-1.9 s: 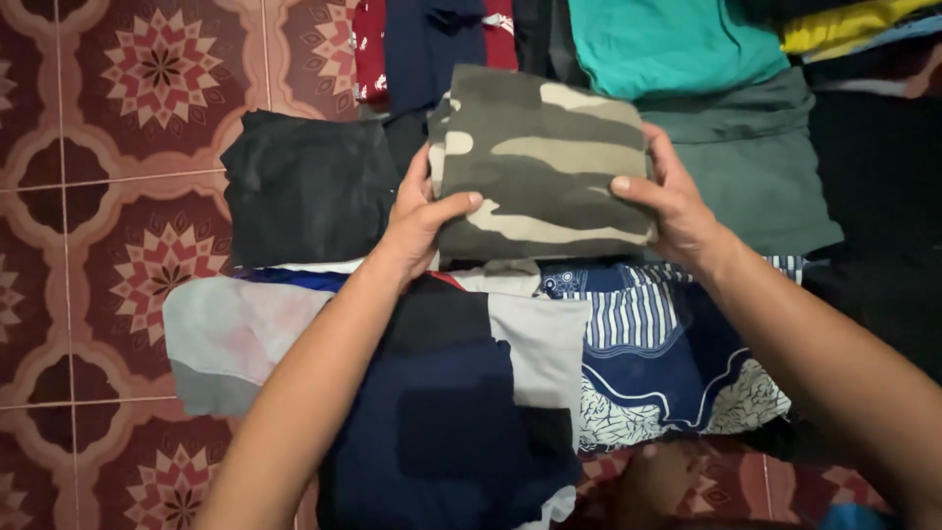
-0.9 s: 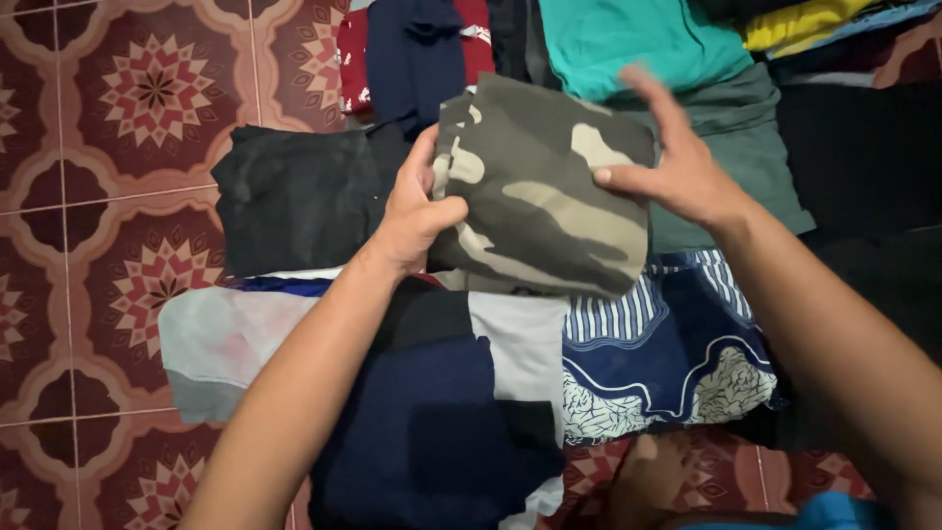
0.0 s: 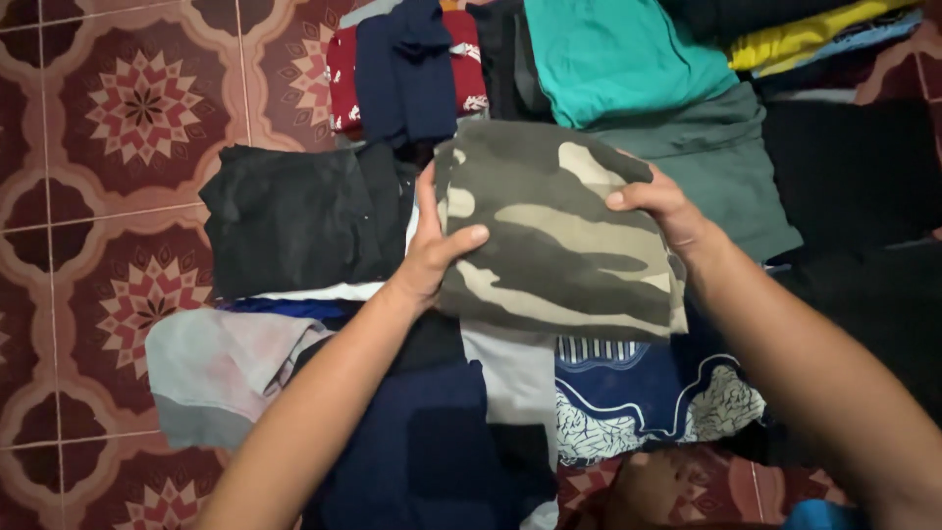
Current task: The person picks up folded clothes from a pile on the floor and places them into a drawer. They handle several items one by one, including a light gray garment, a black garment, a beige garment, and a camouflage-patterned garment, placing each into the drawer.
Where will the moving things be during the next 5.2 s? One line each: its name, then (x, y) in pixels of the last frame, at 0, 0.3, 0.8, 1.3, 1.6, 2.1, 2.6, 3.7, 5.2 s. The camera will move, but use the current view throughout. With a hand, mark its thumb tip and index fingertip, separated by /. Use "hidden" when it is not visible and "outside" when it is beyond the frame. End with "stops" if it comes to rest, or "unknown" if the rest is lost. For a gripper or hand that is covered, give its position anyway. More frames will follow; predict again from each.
stack of folded camouflage clothes: (556, 231) (545, 228) (541, 223) (503, 183) (518, 177) (524, 149) outside hidden hidden
left hand: (487, 228)/(444, 154) (479, 222)/(466, 198) (474, 209)/(459, 178) (434, 160)/(400, 135) (451, 172)/(434, 153) (471, 183)/(443, 131) (381, 167)/(325, 126) unknown
right hand: (608, 207)/(586, 150) (593, 200)/(566, 159) (591, 157)/(565, 140) (609, 171)/(568, 170) (605, 183)/(598, 154) (609, 161)/(598, 139) (907, 90)/(887, 30) unknown

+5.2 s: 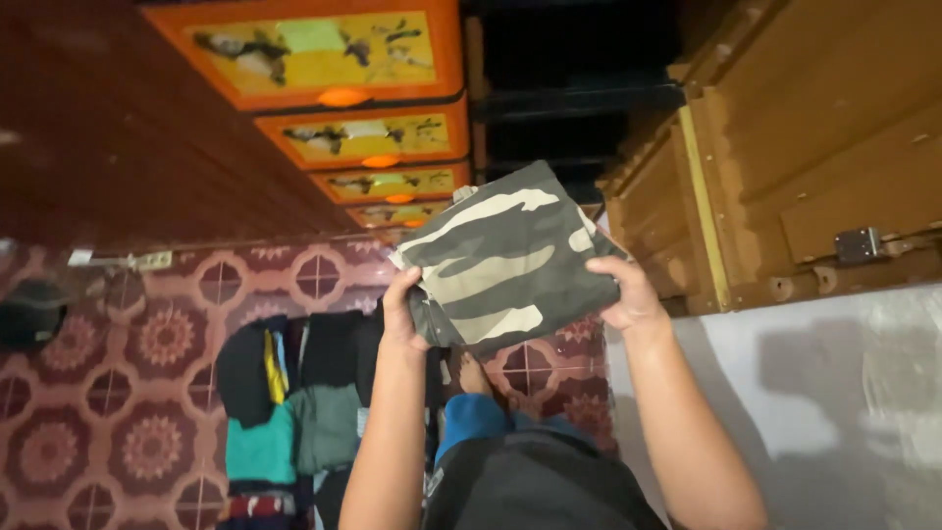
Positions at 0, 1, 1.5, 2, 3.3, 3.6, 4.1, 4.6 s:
stack of folded camouflage clothes: (508, 258) (599, 86) (644, 6) outside outside outside outside outside
left hand: (419, 262)/(440, 254) (495, 72)/(526, 75) (583, 24)/outside outside outside outside outside outside
right hand: (582, 264)/(577, 233) (662, 100)/(673, 50) (719, 19)/outside outside outside outside outside outside

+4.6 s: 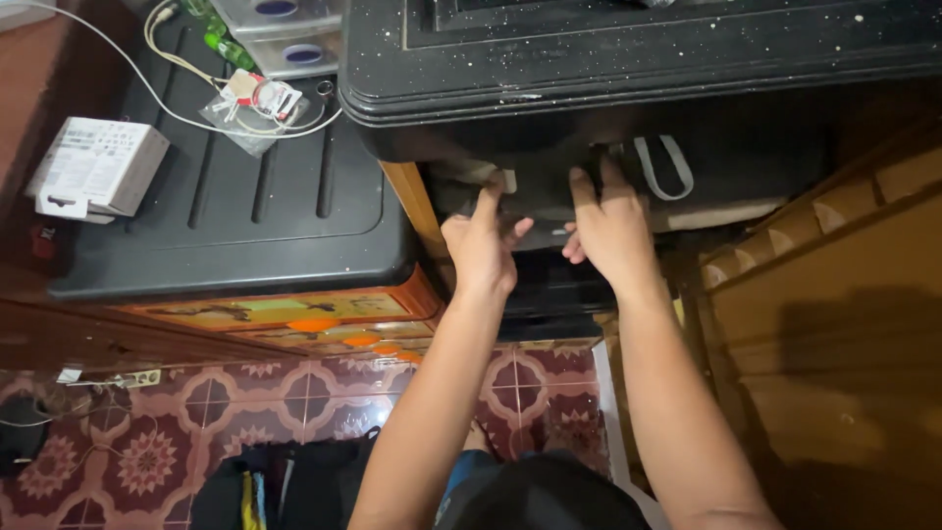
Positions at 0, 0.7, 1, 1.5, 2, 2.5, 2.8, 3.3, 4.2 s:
stack of folded camouflage clothes: (533, 188) (528, 187) (526, 184) (528, 182) (514, 185) (487, 192) (479, 192) (544, 193) (544, 189)
left hand: (503, 174)/(504, 192) (504, 188)/(499, 213) (498, 183)/(506, 206) (483, 166)/(506, 181) (537, 222)/(551, 220) (500, 207)/(510, 210) (488, 190)/(503, 206) (512, 188)/(523, 218) (505, 186)/(516, 214)
right hand: (568, 174)/(587, 163) (564, 206)/(552, 147) (566, 195)/(550, 159) (566, 160)/(569, 165) (566, 201)/(544, 163) (478, 164)/(499, 154) (488, 165)/(508, 169) (631, 143)/(633, 161) (607, 150)/(622, 168)

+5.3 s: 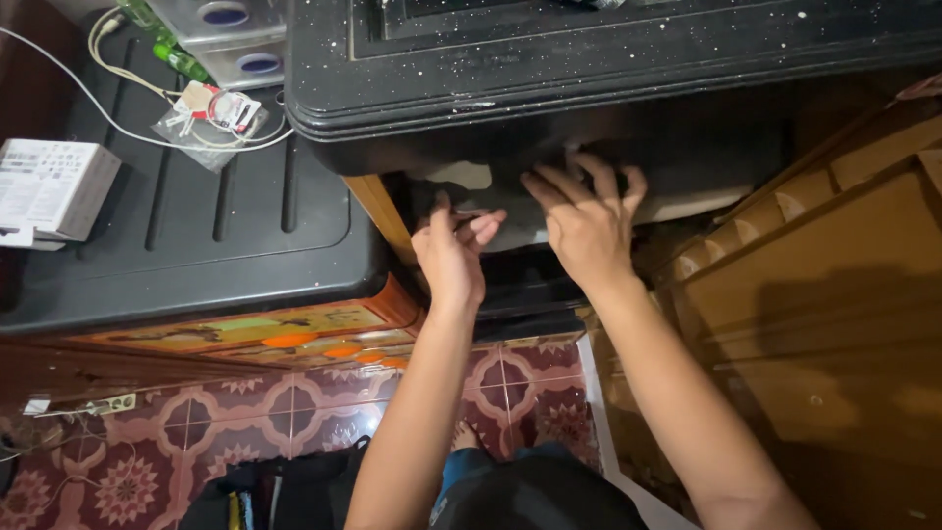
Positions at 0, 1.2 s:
left hand: (447, 197)/(467, 207) outside
right hand: (550, 192)/(523, 182) (407, 471)/(394, 471)

